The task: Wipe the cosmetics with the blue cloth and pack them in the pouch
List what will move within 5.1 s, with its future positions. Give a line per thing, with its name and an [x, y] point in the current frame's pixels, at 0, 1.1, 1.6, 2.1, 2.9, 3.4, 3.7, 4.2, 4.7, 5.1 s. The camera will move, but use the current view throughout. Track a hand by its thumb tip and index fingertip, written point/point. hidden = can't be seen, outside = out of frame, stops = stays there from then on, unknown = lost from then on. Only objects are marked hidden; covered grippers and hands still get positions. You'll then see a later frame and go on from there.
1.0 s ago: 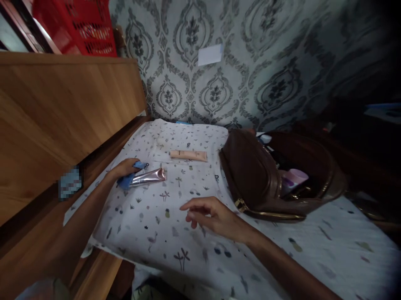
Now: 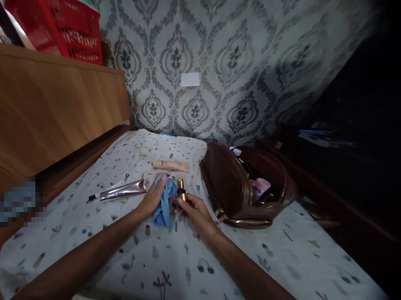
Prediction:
blue cloth: [165, 203] [169, 206] [167, 206] [168, 203] [176, 192] [171, 201] [174, 199] [172, 203] [169, 204] [170, 200]
small gold and black cosmetic tube: [182, 191] [178, 204] [180, 202] [176, 201] [178, 205] [182, 193] [184, 197] stops
left hand: [166, 176]/[170, 180] [176, 188]/[171, 194] [174, 184]/[172, 190] [170, 178]/[174, 177] [180, 191]/[176, 200] [179, 190]/[176, 201] [183, 195]/[182, 203] [182, 192]/[178, 198] [182, 199]/[179, 209] [185, 211]/[184, 204]
right hand: [177, 198]/[175, 202] [171, 205]/[176, 212] [175, 204]/[178, 202] [178, 196]/[175, 204] [177, 200]/[175, 201] [177, 199]/[180, 196] [177, 198]/[178, 199] [172, 205]/[182, 187] [180, 196]/[186, 191] [183, 195]/[188, 197]

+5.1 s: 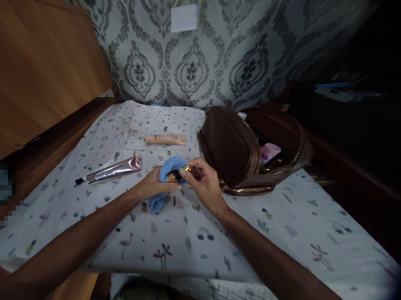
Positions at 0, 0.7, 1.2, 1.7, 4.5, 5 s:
blue cloth: [166, 177] [176, 178] [203, 175] [274, 202] [104, 149] [108, 157]
small gold and black cosmetic tube: [179, 174] [186, 175] [225, 180] [369, 150] hidden hidden
left hand: [183, 186]/[182, 178] [178, 161]/[167, 185] [213, 160]/[199, 184] [257, 203]/[274, 173] [106, 154]/[106, 150] [111, 163]/[109, 161]
right hand: [179, 169]/[186, 171] [189, 172]/[195, 175] [240, 176]/[243, 180] [389, 146]/outside unknown

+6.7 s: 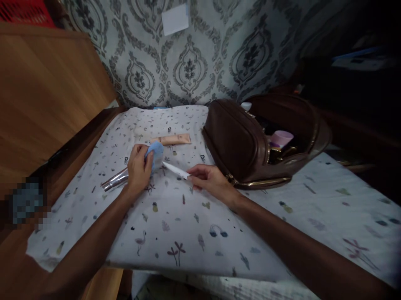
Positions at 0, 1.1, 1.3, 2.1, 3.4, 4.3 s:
blue cloth: [155, 154] [182, 173] [180, 174] [175, 173] [173, 170] [167, 172]
slim white tube with black cap: [177, 171] [184, 177] [183, 179] [182, 177] [184, 172] [184, 168]
left hand: [153, 152]/[155, 154] [182, 180]/[180, 176] [183, 183]/[179, 176] [181, 181]/[171, 179] [176, 176]/[167, 178] [171, 166]/[163, 176]
right hand: [184, 179]/[186, 176] [186, 180]/[189, 175] [184, 180]/[189, 180] [188, 182]/[183, 171] [191, 168]/[196, 171] [200, 163]/[197, 161]

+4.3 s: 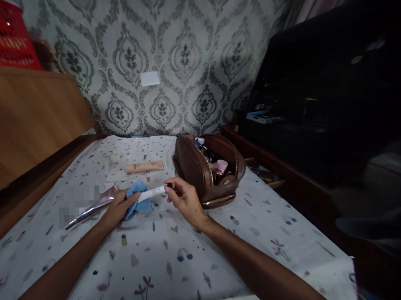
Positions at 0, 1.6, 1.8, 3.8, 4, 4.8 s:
blue cloth: [138, 198] [200, 185] hidden hidden [201, 190] [184, 193]
left hand: [142, 192]/[134, 203] [202, 192]/[219, 184] unknown

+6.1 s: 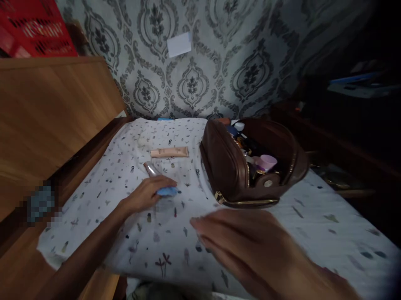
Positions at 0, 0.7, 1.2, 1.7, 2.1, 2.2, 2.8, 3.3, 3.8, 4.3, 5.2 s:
blue cloth: [167, 191] [147, 168] [160, 176] [176, 186] [183, 188] [180, 182] [150, 172] [145, 171] [182, 184] [141, 180] [142, 184]
metallic rose-gold tube: [152, 172] [158, 184] [171, 167] [187, 168] [179, 171] [178, 180] [166, 179] [164, 176] [166, 178] [169, 184] [167, 187]
left hand: [161, 188]/[176, 184] [152, 167]/[150, 168] unknown
right hand: [208, 239]/[191, 227] [164, 201]/[158, 181] [187, 171]/[189, 173] [195, 167]/[190, 164] [191, 164]/[184, 175] [188, 166]/[179, 175] [172, 177]/[167, 191] [169, 184]/[167, 182] [171, 193]/[173, 190] [175, 197]/[174, 189] [176, 200]/[172, 191]

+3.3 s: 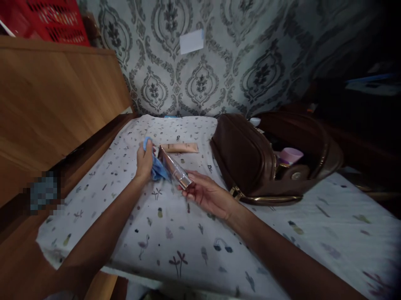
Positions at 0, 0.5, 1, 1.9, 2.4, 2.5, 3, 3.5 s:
blue cloth: [155, 163] [197, 177] [149, 173] [151, 177] [169, 181] [155, 187] [178, 183] [190, 189]
metallic rose-gold tube: [175, 169] [175, 173] [177, 180] [176, 183] [182, 184] [178, 182] [181, 180] [175, 174]
left hand: [149, 137]/[152, 146] [192, 181]/[200, 174] [144, 164]/[149, 165] [145, 164]/[152, 163] [164, 179]/[173, 176] [153, 174]/[161, 172] [168, 185]/[179, 175] [175, 187]/[187, 177]
right hand: [185, 175]/[181, 174] [183, 186]/[186, 184] [187, 191]/[186, 183] [189, 194]/[184, 185] [186, 189]/[187, 181] [186, 190]/[186, 181] [184, 187]/[192, 187] [195, 177]/[196, 183]

